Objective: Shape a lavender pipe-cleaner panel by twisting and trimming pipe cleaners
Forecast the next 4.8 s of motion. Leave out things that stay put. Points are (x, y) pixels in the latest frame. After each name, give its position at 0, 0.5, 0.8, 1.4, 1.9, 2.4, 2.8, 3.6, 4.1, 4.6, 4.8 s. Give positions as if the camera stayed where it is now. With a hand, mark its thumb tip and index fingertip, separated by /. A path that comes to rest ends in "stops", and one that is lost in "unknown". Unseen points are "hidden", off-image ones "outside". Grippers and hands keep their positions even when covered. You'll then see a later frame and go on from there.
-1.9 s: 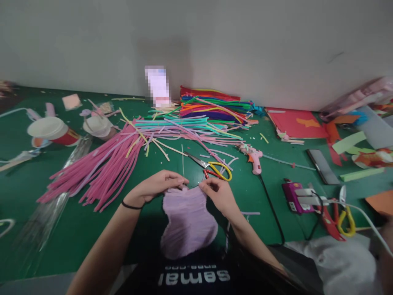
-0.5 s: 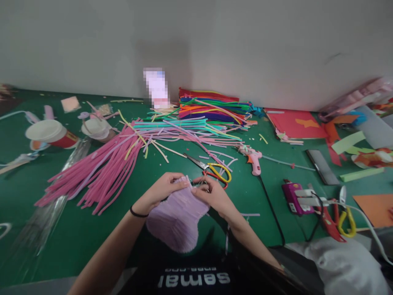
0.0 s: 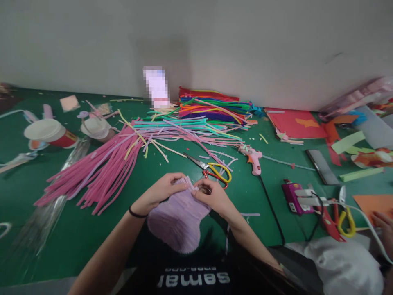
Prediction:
lavender pipe-cleaner panel with wire stem: (179, 216) (180, 212) (181, 212) (181, 214) (181, 216) (195, 149) (171, 148) (172, 151) (169, 152) stops
left hand: (190, 186)/(189, 187) (191, 182)/(188, 181) (191, 181)/(186, 180) (192, 185)/(189, 185) (190, 183)/(188, 184) (183, 187)/(188, 160) (179, 167)/(178, 157) (184, 172)/(181, 162) (188, 174)/(181, 160) (183, 171)/(177, 159) (184, 172)/(179, 161)
right hand: (192, 193)/(193, 190) (191, 190)/(193, 186) (190, 188)/(193, 186) (188, 190)/(194, 189) (197, 194)/(194, 187) (205, 172)/(211, 162) (201, 175)/(194, 172) (199, 173)/(199, 174) (196, 171)/(198, 176) (199, 169)/(195, 172) (198, 171)/(195, 173)

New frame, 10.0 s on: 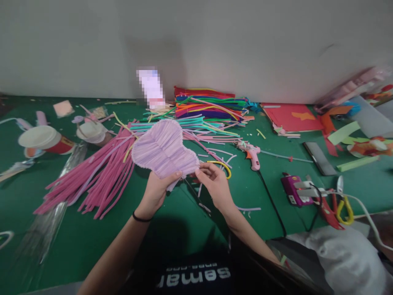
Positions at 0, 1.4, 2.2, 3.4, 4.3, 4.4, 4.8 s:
lavender pipe-cleaner panel with wire stem: (164, 151) (166, 153) (167, 153) (171, 156) (176, 159) stops
left hand: (184, 171)/(177, 156) (187, 174)/(181, 159) (184, 171)/(179, 154) (182, 173)/(180, 158) (186, 179)/(188, 162) stops
right hand: (196, 171)/(198, 168) (200, 167)/(201, 171) (191, 173)/(191, 173) (197, 175)/(197, 163) (199, 179)/(198, 168) (200, 179)/(201, 163) (201, 179)/(201, 168)

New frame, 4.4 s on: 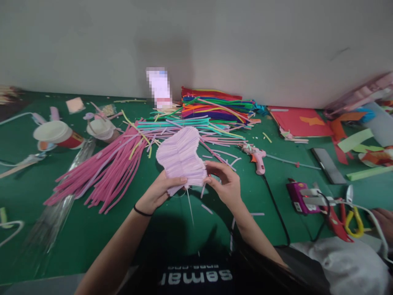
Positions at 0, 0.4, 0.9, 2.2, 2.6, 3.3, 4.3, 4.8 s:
lavender pipe-cleaner panel with wire stem: (181, 158) (183, 159) (179, 158) (176, 154) (176, 153) (177, 153) (171, 152) (175, 155)
left hand: (190, 180)/(192, 162) (191, 182)/(194, 163) (190, 178)/(190, 157) (192, 179)/(189, 161) (194, 180)/(188, 161) (194, 179)/(188, 159) (186, 173)/(184, 159) (187, 172)/(185, 163)
right hand: (204, 180)/(206, 164) (205, 180)/(206, 169) (201, 185)/(206, 167) (206, 176)/(207, 166) (204, 168)/(205, 169) (204, 170)/(209, 159) (191, 184)/(188, 183) (186, 189)/(187, 189)

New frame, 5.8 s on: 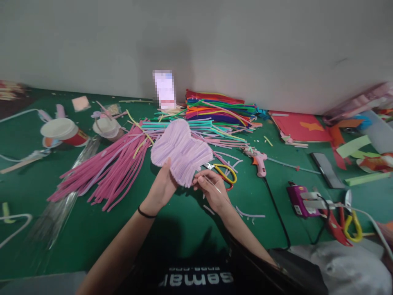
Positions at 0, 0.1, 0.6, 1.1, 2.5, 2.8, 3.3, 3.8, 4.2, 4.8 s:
left hand: (171, 158)/(185, 156) (163, 153)/(178, 149) (175, 158)/(181, 152) (186, 162)/(180, 144) (180, 135)/(180, 138) (180, 135)/(180, 138) (179, 134)/(181, 137) (179, 135)/(180, 139) (181, 134)/(180, 132) (178, 135)/(178, 131)
right hand: (198, 178)/(196, 178) (198, 180)/(196, 179) (197, 189)/(203, 176) (196, 137)/(198, 141) (190, 139)/(180, 132) (191, 140)/(180, 133) (193, 139)/(179, 130) (194, 140)/(178, 133) (190, 139)/(183, 133) (189, 141)/(182, 132)

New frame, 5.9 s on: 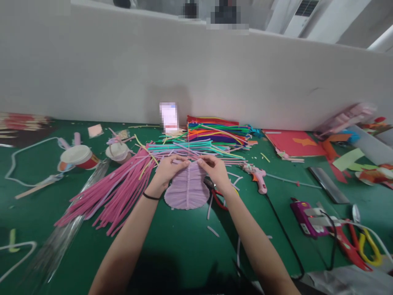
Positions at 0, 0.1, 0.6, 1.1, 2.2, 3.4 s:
lavender pipe-cleaner panel with wire stem: (188, 185) (188, 187) (196, 154) (189, 156) (193, 159) (189, 157)
left hand: (190, 162)/(187, 162) (191, 163)/(188, 161) (165, 145)/(180, 149) (177, 156)/(178, 145) (178, 152)/(183, 144) (171, 151)/(175, 142)
right hand: (199, 161)/(198, 159) (198, 162)/(197, 158) (209, 169)/(199, 170) (205, 189)/(215, 169) (192, 202)/(197, 176) (203, 198)/(203, 194)

